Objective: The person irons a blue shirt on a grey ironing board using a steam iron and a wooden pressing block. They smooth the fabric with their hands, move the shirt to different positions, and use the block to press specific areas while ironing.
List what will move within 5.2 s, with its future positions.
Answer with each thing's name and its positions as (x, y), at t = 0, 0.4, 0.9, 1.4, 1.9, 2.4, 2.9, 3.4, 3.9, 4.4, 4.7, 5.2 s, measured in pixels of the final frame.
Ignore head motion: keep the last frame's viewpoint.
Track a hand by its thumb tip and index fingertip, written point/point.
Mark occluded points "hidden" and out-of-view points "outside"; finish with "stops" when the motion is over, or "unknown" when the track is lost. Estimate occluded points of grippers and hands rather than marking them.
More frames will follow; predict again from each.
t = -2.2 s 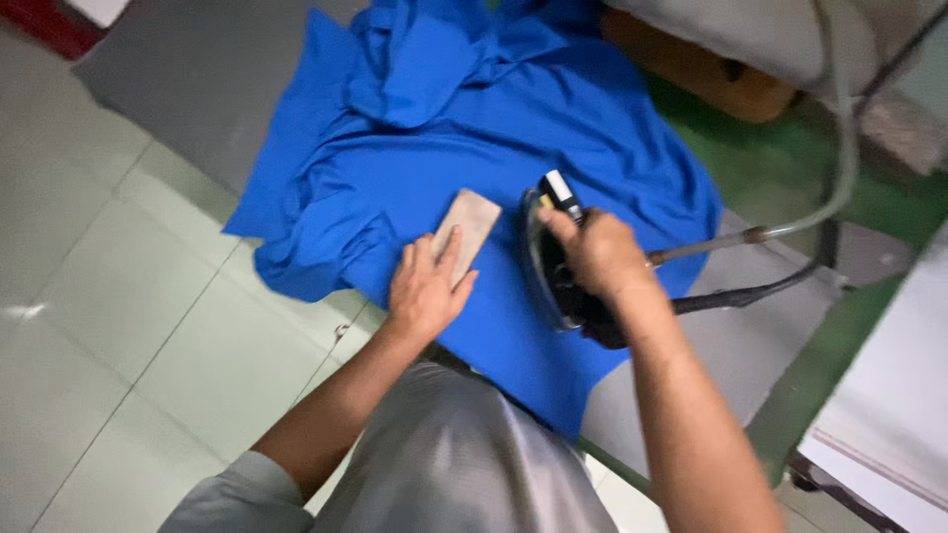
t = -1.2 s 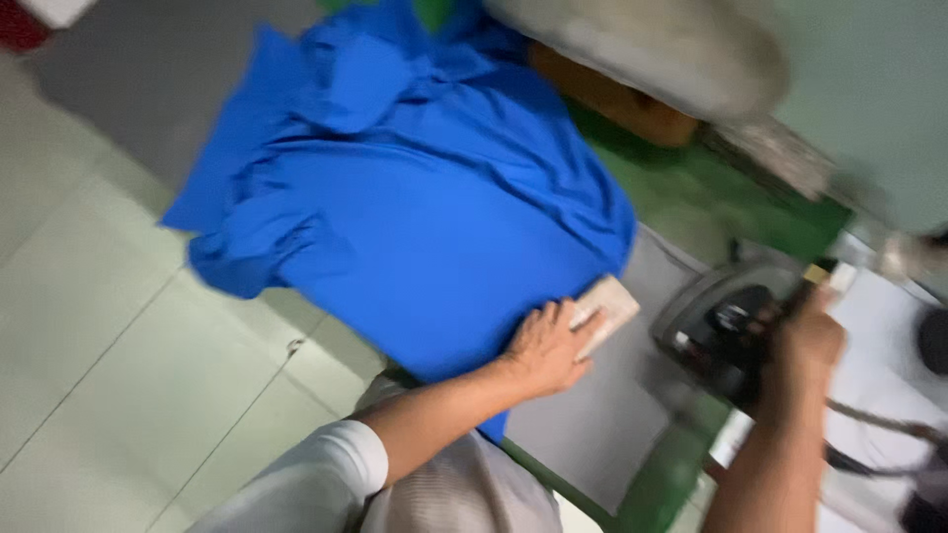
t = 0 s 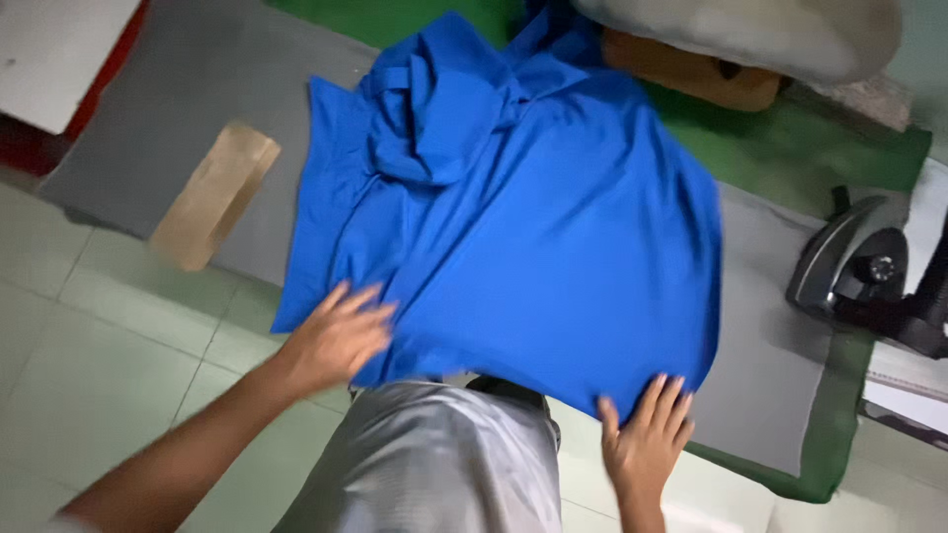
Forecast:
blue shirt: (511, 222) (513, 293) (570, 319) (595, 298) (623, 292) (590, 301) (601, 282) stops
black steam iron: (867, 274) (867, 274) (867, 274) (867, 274) (867, 274) (867, 274) (867, 274) (867, 274) (867, 274) outside outside outside
left hand: (385, 350)/(389, 343) (369, 367)/(366, 345) (399, 337)/(396, 296) (400, 340)/(401, 292) (395, 312)/(360, 296) (426, 311)/(433, 247) (477, 325)/(457, 281) (509, 295)/(503, 262) (579, 345)/(567, 291) outside/(849, 503) (788, 411)/(791, 379) (819, 318)/(845, 313)
right hand: (603, 409)/(665, 384) (717, 245)/(720, 242) (759, 274)/(752, 281) (662, 437)/(719, 423) (705, 433)/(768, 410) (644, 412)/(699, 386) outside (775, 417)/(832, 388) (791, 374)/(853, 348) outside outside (915, 404)/(909, 437)

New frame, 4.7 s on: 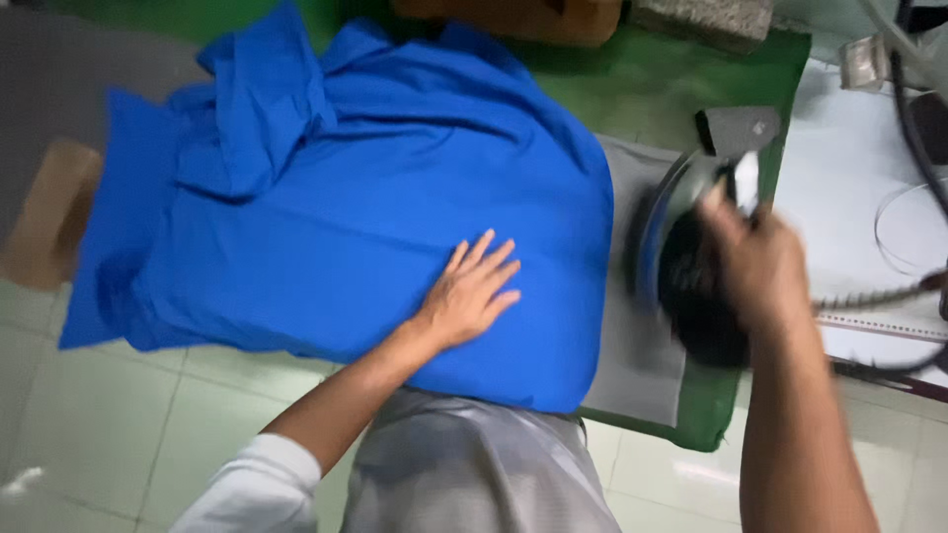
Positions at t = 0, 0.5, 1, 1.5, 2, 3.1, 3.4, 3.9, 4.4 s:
black steam iron: (699, 259) (594, 344) (613, 220) (602, 288) (599, 330) (593, 334) (596, 352) (608, 249) (606, 223)
left hand: (520, 302)/(527, 270) (583, 201)/(611, 190) (563, 352)/(581, 316) (551, 444)/(562, 419) (569, 218)/(592, 206) (545, 282)/(561, 233) (577, 222)/(622, 194) (552, 208)/(580, 169) (554, 441)/(588, 393)
right hand: (708, 200)/(719, 230) (597, 273)/(623, 304) (613, 138)/(639, 174) (597, 220)/(628, 253) (596, 262)/(617, 300) (586, 261)/(616, 295) (588, 285)/(597, 321) (617, 174)/(637, 215) (606, 148)/(625, 192)

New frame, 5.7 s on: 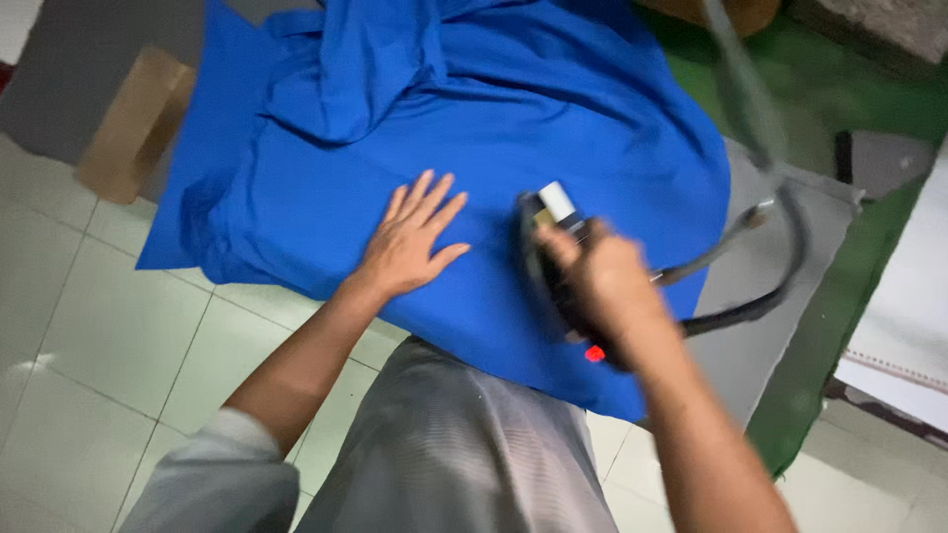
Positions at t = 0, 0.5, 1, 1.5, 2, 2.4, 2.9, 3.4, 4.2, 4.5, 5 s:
black steam iron: (570, 274) (564, 275) (377, 190) (270, 185) (235, 186) (304, 235) (353, 239) (248, 182) (486, 252) (605, 249) (539, 318)
left hand: (463, 249)/(460, 195) (331, 181)/(311, 139) (230, 215)/(211, 180) (217, 233)/(186, 195) (208, 232)/(187, 198) (242, 235)/(222, 195) (248, 200)/(230, 162) (212, 199)/(170, 146) (350, 219)/(312, 169) (351, 219)/(313, 169) (390, 226)/(358, 171)
right hand: (543, 235)/(578, 254) (530, 257)/(565, 261) (316, 172)/(374, 172) (187, 177)/(259, 165) (156, 204)/(219, 178) (232, 245)/(294, 226) (297, 227)/(353, 217) (171, 182)/(239, 164) (447, 220)/(493, 232) (595, 194)/(621, 229) (488, 365)/(525, 340)

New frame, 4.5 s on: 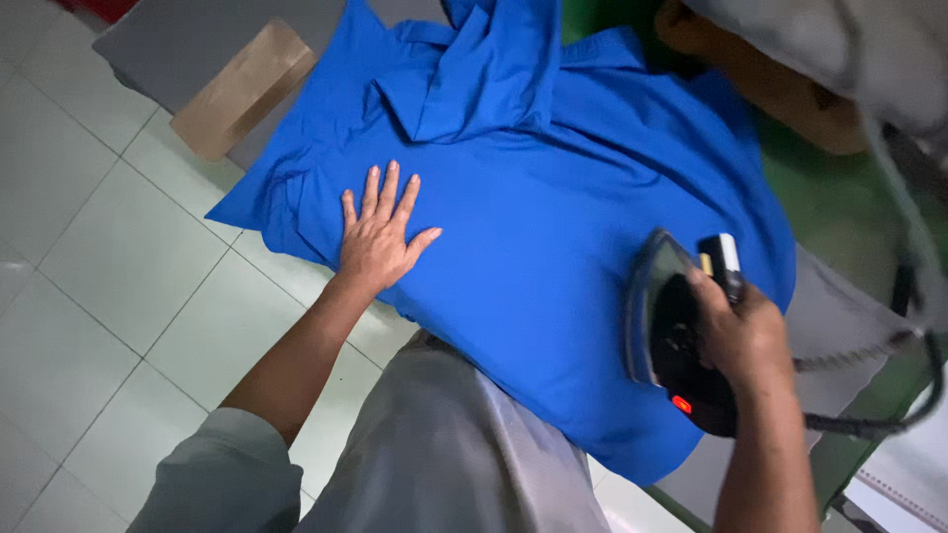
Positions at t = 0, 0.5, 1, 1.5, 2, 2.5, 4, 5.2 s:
black steam iron: (686, 329) (612, 381) (698, 334) (777, 326) (745, 405) (774, 387) (822, 325) (669, 292)
left hand: (438, 233)/(415, 177) (474, 248)/(458, 190) (526, 274)/(517, 217) (657, 521)/(701, 464) (663, 360)/(669, 351) (797, 214)/(794, 213) (683, 493)/(722, 438) (580, 305)/(580, 248)
right hand: (692, 276)/(704, 313) (556, 415)/(589, 395) (708, 286)/(725, 314) (800, 269)/(801, 306) (789, 353)/(779, 389) (823, 334)/(804, 376) (870, 258)/(852, 303) (685, 220)/(688, 257)

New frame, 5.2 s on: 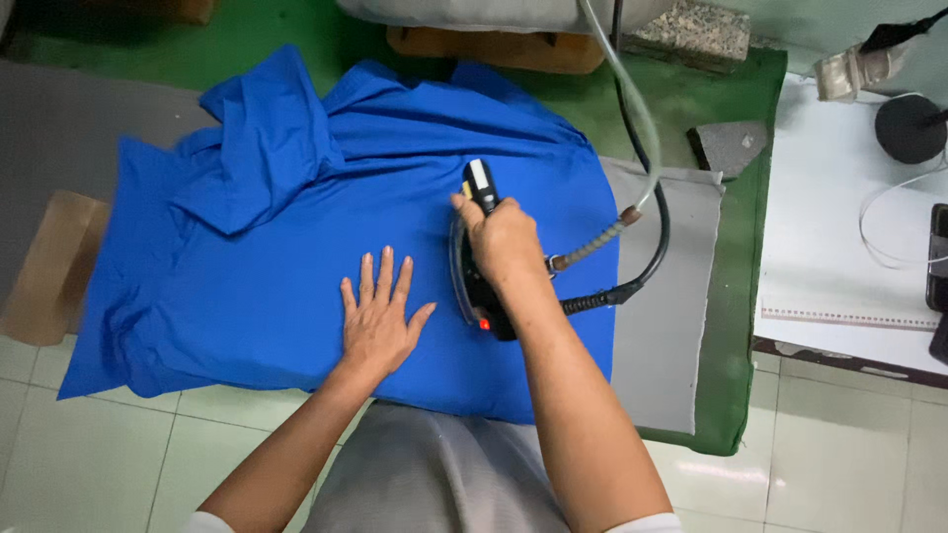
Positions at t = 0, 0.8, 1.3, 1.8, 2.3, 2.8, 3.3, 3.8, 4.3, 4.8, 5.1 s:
black steam iron: (489, 259) (605, 262) (606, 275) (572, 299) (301, 330) (523, 264) (651, 293) (715, 213) (679, 216) stops
wooden pressing block: (53, 268) (53, 268) (53, 268) (1, 259) (245, 282) (250, 293) (505, 249) (610, 260) (335, 278) (14, 222) (28, 231)
left hand: (433, 308)/(409, 260) (487, 334)/(475, 283) (99, 293)/(51, 255) (42, 286)/outside (259, 327)/(232, 277) (280, 309)/(248, 267) (535, 269)/(506, 221) (634, 287)/(611, 234) (360, 292)/(328, 248) (65, 243)/(22, 202) (60, 253)/(55, 241)
right hand: (457, 197)/(493, 222) (610, 195)/(638, 227) (607, 204)/(628, 243) (557, 246)/(586, 291) (224, 349)/(283, 326) (490, 214)/(527, 228) (651, 234)/(670, 265) (750, 135)/(748, 183) (656, 253)/(673, 239) (590, 348)/(620, 358) (601, 345)/(615, 362)

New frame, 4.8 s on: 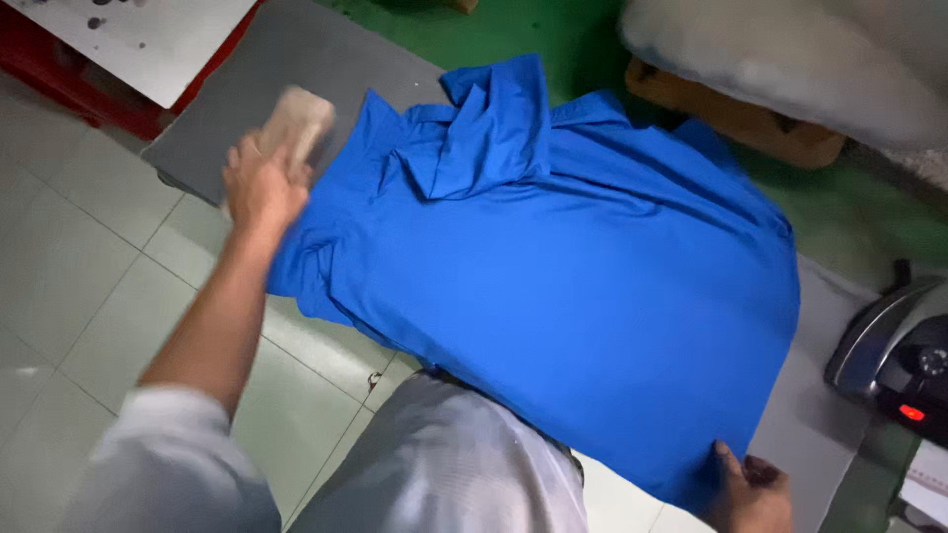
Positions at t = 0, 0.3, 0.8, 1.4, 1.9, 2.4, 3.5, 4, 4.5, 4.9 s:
blue shirt: (548, 266) (555, 268) (556, 277) (537, 265) (569, 281) (609, 289) (594, 293) (602, 291) (588, 291) (588, 291)
left hand: (309, 174)/(296, 130) (305, 182)/(304, 170) (383, 261)/(367, 239) (353, 262)/(349, 256) (439, 280)/(447, 271) (482, 236)/(501, 174) (469, 313)/(477, 282) (458, 286)/(460, 259) (477, 306)/(475, 263) (457, 315)/(447, 266)
right hand: (720, 443)/(748, 465) (734, 445)/(744, 468) (751, 453)/(743, 479) (713, 487)/(714, 514) (762, 339)/(763, 364) (826, 231)/(841, 233) (683, 370)/(741, 343) (499, 277)/(498, 266) (597, 288)/(609, 269) (690, 398)/(754, 372)

